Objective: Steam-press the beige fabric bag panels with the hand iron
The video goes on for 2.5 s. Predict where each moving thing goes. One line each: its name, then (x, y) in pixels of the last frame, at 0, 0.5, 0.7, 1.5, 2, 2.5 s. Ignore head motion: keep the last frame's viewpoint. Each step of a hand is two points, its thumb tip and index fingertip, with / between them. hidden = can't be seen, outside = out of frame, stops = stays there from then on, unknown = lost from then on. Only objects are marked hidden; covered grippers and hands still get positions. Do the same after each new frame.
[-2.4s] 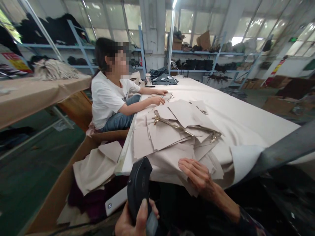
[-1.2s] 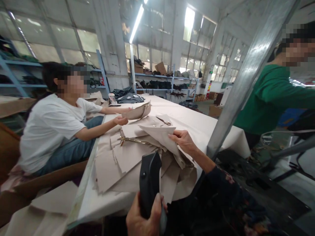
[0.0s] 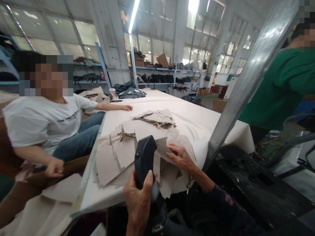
black hand iron with hose: (145, 164) (152, 164) (141, 165) (151, 177) (144, 171) (112, 198)
beige fabric bag panel with gold zipper: (168, 161) (171, 165) (168, 165) (168, 158) (166, 159) (143, 149)
left hand: (153, 169)/(152, 174) (158, 170)/(157, 174) (149, 171)/(147, 174) (160, 185)/(159, 191) (151, 179)/(150, 184) (122, 205)/(123, 206)
right hand: (166, 153)/(164, 157) (163, 157)/(165, 164) (163, 156)/(163, 162) (166, 148)/(164, 151) (170, 147)/(168, 151) (143, 172)/(135, 171)

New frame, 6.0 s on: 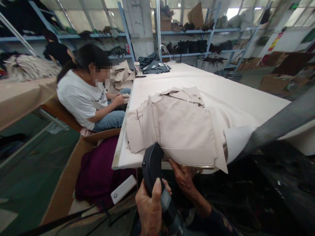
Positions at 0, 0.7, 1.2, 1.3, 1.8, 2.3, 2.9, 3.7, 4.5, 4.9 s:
black hand iron with hose: (153, 170) (154, 172) (150, 168) (158, 163) (165, 161) (169, 166) (192, 174) (171, 185) (156, 198) (149, 194)
beige fabric bag panel with gold zipper: (181, 133) (180, 132) (173, 132) (175, 135) (174, 138) (174, 137) (172, 166) (186, 186) (148, 190) (160, 189)
left hand: (161, 177)/(162, 182) (161, 178)/(162, 184) (159, 177)/(159, 178) (166, 173)/(163, 174) (172, 167)/(169, 168) (178, 174)/(175, 175) (202, 184)/(196, 188) (184, 201)/(179, 199) (162, 212)/(162, 211) (155, 205)/(158, 204)
right hand: (169, 162)/(168, 158) (168, 159)/(165, 155) (168, 159)/(162, 163) (173, 163)/(165, 167) (205, 166)/(205, 173) (206, 165)/(208, 163) (203, 164)/(205, 168) (197, 172)/(202, 175) (172, 168)/(179, 169) (170, 167)/(177, 169)

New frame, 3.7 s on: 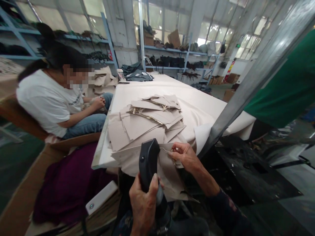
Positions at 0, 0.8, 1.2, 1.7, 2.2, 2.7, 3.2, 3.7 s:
black hand iron with hose: (149, 166) (136, 175) (130, 174) (125, 184) (124, 179) (124, 175) (133, 170) (149, 164)
beige fabric bag panel with gold zipper: (160, 164) (130, 171) (140, 170) (128, 141) (115, 122) (128, 134) (127, 137) (127, 137)
left hand: (158, 174)/(155, 177) (140, 181)/(141, 185) (135, 179)/(138, 182) (132, 193)/(133, 195) unknown
right hand: (168, 152)/(172, 155) (149, 150)/(155, 152) (148, 151)/(153, 153) (146, 109)/(149, 111) (145, 131)/(141, 132) (155, 151)/(151, 146) (151, 150)/(155, 146) (151, 149)/(156, 145)

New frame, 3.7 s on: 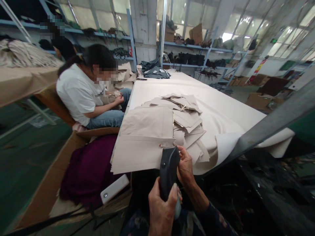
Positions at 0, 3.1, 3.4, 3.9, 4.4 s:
black hand iron with hose: (169, 173) hidden (165, 148) (168, 132) (167, 137)
beige fabric bag panel with gold zipper: (146, 138) (151, 137) (151, 150) (157, 152) (163, 158)
right hand: (171, 155)/(175, 150) (175, 122)/(172, 123) (175, 128)/(170, 126) (178, 132)/(173, 133) (179, 134)/(173, 133)

